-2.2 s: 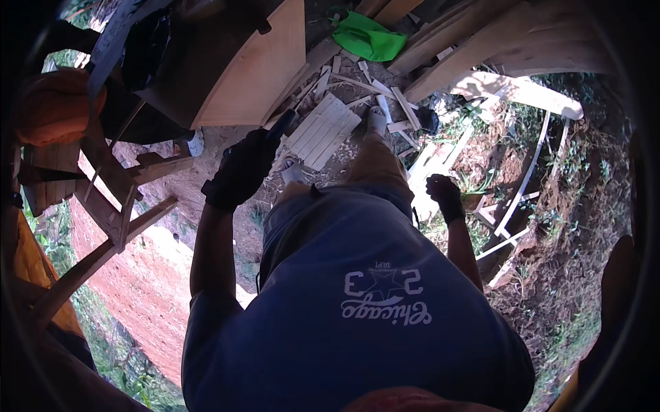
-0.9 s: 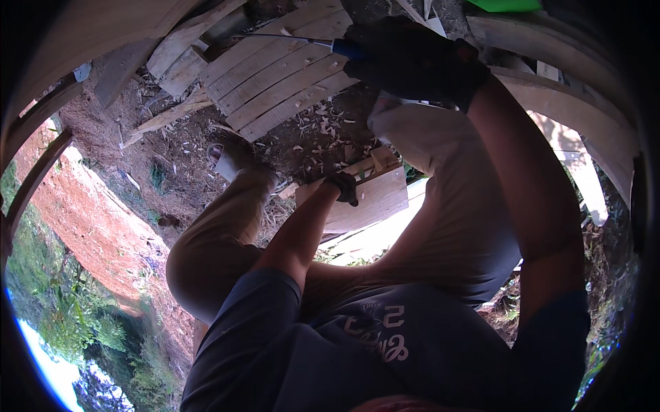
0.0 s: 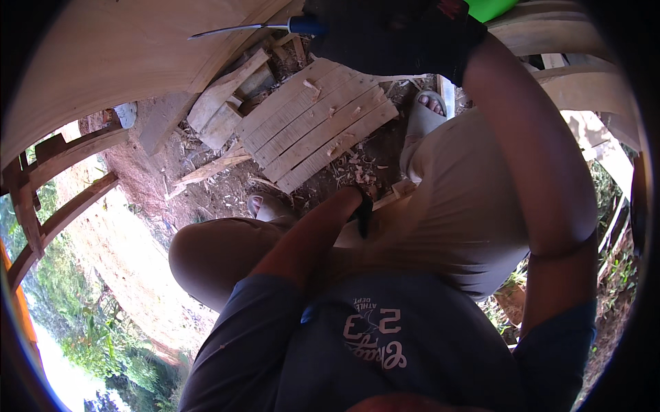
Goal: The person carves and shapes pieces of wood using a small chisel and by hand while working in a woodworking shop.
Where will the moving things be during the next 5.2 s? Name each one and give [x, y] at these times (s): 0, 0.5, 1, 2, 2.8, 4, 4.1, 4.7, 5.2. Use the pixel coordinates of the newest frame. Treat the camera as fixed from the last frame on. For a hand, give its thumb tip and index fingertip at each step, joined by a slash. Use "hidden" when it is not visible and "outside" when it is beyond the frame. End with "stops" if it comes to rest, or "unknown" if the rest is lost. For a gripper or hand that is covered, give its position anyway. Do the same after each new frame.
blue-handled chisel: [287, 26] [289, 65] [333, 70] [470, 135] hidden [344, 98] [342, 110] [319, 114] [319, 117]
short pale wood block: [437, 73] [437, 73] [437, 73] [437, 73] [437, 73] [437, 73] [437, 73] [437, 73] [303, 121]
low wooden stool: [390, 201] [393, 194] [393, 199] hidden [363, 224] stops
left hand: [368, 235]/[367, 221] [386, 234]/[384, 219] [376, 206]/[371, 191] [238, 175]/[220, 148] [239, 166]/[217, 144] [245, 189]/[226, 166] [251, 173]/[236, 149] [261, 165]/[249, 148] [263, 145]/[267, 128]
right hand: [322, 45]/[334, 47] [346, 93]/[362, 90] [379, 103]/[370, 62] [465, 143]/[467, 142] [433, 98]/[443, 98] [358, 106]/[362, 94] [361, 115]/[357, 104] [337, 114]/[322, 106] [345, 117]/[329, 112]

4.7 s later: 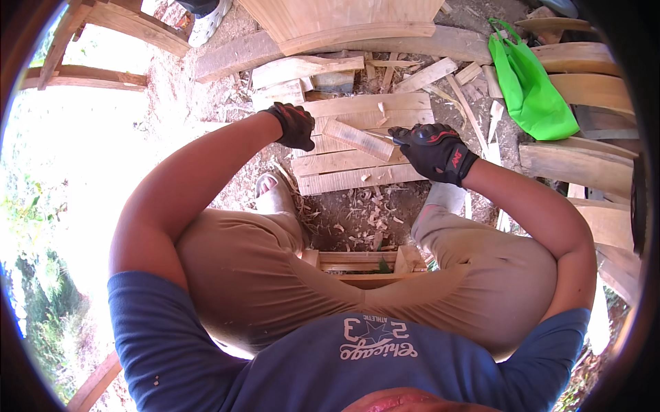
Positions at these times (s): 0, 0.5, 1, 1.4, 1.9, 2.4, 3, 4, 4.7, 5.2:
blue-handled chisel: [394, 139] [390, 142] [399, 140] [401, 137] [402, 165] [395, 234] [367, 188] [354, 183] [334, 179] [326, 168]
tapered paddle-shaped wood scrap: [495, 118] [495, 118] [495, 118] [495, 118] [495, 118] [492, 117] [494, 119] [447, 126] [455, 116] [455, 116]
left hand: [310, 149]/[307, 129] [321, 135]/[332, 124] [325, 130]/[333, 119] [399, 150]/[401, 131] [402, 168]/[408, 156] [390, 232]/[398, 218] [366, 195]/[367, 179] [347, 193]/[356, 176] [339, 196]/[341, 163] [327, 186]/[332, 154]
right hand: [410, 149]/[399, 135] [412, 157]/[399, 144] [415, 153]/[406, 145] [397, 141]/[403, 150] [508, 131]/[507, 139] [485, 136]/[493, 139] [482, 137]/[482, 144] [467, 149]/[461, 151] [456, 148]/[448, 155] [488, 227]/[498, 229]

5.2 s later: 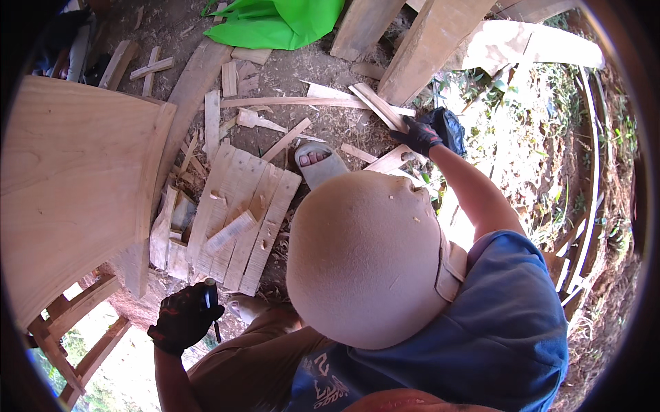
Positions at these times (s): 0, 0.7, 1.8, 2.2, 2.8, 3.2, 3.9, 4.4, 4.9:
blue-handled chisel: [212, 304] [210, 313] [214, 323] [222, 315] [214, 321] [165, 315] [190, 309] [203, 322] [189, 301]
narrow wooden slat: [378, 108] [385, 114] [365, 93] [340, 101] [214, 140] [165, 306] [193, 194] [401, 210] [448, 213]
left hand: [223, 313]/[208, 290] [221, 319]/[207, 305] [229, 329]/[213, 307] [233, 322]/[224, 301] [222, 333]/[209, 314] [177, 329]/[160, 313] [194, 321]/[177, 305] [211, 332]/[193, 315] [195, 306]/[181, 293]
right hand: [393, 135]/[405, 121] [398, 117]/[400, 125] [360, 125]/[384, 103] [341, 135]/[357, 124] [291, 116]/[279, 88] [222, 263]/[189, 206] [248, 144]/[259, 112] [471, 199]/[474, 191] [423, 252]/[428, 243]

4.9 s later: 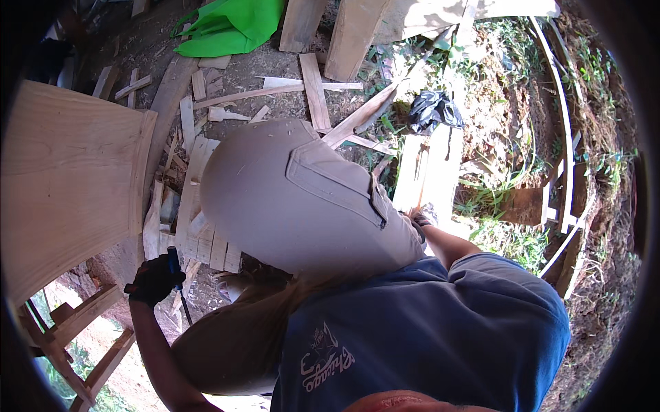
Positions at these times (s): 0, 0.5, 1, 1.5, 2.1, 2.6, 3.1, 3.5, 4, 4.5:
blue-handled chisel: [176, 273] [148, 256] [161, 249] [157, 273] [171, 279] [179, 278] [179, 278] [181, 271] stops
narrow wooden slat: [422, 177] [422, 185] [422, 124] [190, 158] [211, 178] stops
flat reddish wooden slat: [315, 92] [315, 92] [315, 92] [315, 92] [315, 92] [306, 82] [245, 86] [201, 151] [209, 165] [203, 168]
left hand: [182, 277]/[169, 267] [153, 257]/[146, 246] [169, 249]/[158, 242] [162, 274]/[151, 269] [178, 287]/[167, 277] [187, 288]/[176, 271] [189, 285]/[174, 264] [183, 270]/[176, 268] [184, 275]/[173, 271] [186, 282]/[177, 270]
right hand: [405, 219]/[409, 210] [416, 216]/[428, 205] [402, 146]/[406, 145] [229, 134]/[212, 115] [245, 78]/[245, 59] [319, 122]/[331, 117] [276, 99]/[275, 101] [255, 162]/[238, 133] [269, 173]/[245, 152] [270, 175]/[240, 156]

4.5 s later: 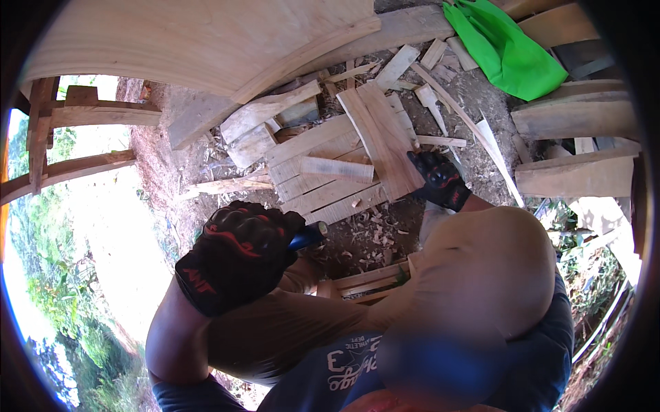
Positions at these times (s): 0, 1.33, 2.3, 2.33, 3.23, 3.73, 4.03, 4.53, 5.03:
blue-handled chisel: [302, 239] hidden [374, 149] [373, 149] [359, 94] [389, 87] [397, 78] [405, 82] [360, 141]
short pale wood block: [337, 170] hidden [341, 168] [340, 167] [348, 169] [269, 170] [267, 175] [271, 181] [341, 156]
flat reddish wooden slat: [392, 136] [365, 135] stops
left hand: [293, 253]/[296, 230] [359, 194]/[354, 179] [309, 180]/[310, 152] [308, 179]/[307, 150] [313, 166]/[316, 158] [252, 157]/[254, 150] [288, 121]/[289, 112] [271, 179]/[270, 166] [327, 168]/[339, 161]
right hand: [415, 195]/[412, 153] [378, 183]/[370, 178] [387, 154]/[392, 148] [388, 153]/[391, 147] [372, 101]/[374, 94] [397, 95]/[401, 88] [408, 87]/[412, 80] [422, 91]/[425, 84] [382, 141]/[380, 134]

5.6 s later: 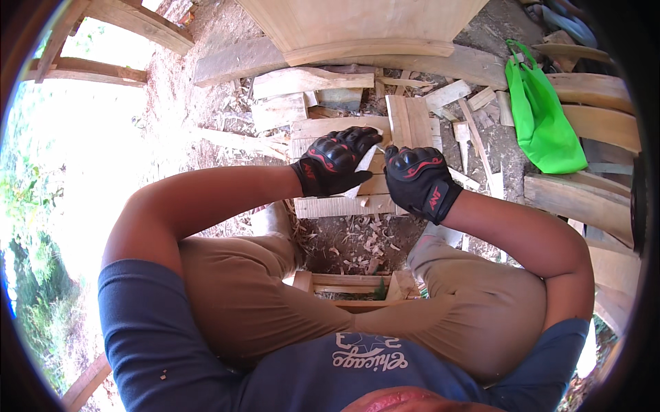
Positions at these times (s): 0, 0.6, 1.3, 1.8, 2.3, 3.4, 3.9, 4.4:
blue-handled chisel: [384, 150] [382, 172] [379, 176] [391, 173] [394, 167] [351, 196] hidden hidden
short pale wood block: [361, 167] [373, 136] stops
curved wooden offcut: [311, 80] [311, 80] [311, 80] [311, 80] [312, 77] [311, 68] [322, 51] [360, 182]
left hand: [366, 173]/[378, 139] [371, 174]/[392, 145] [378, 173]/[389, 162] [388, 170]/[398, 157] [386, 163]/[400, 153] [356, 185]/[366, 178] [352, 184]/[364, 173] [346, 179]/[360, 170]
right hand: [393, 171]/[398, 166] [387, 161]/[381, 175] [482, 134]/[484, 132] [465, 117]/[458, 95] [375, 99]/[367, 73] [369, 124]/[367, 128] [401, 143]/[399, 141] [447, 229]/[455, 176]

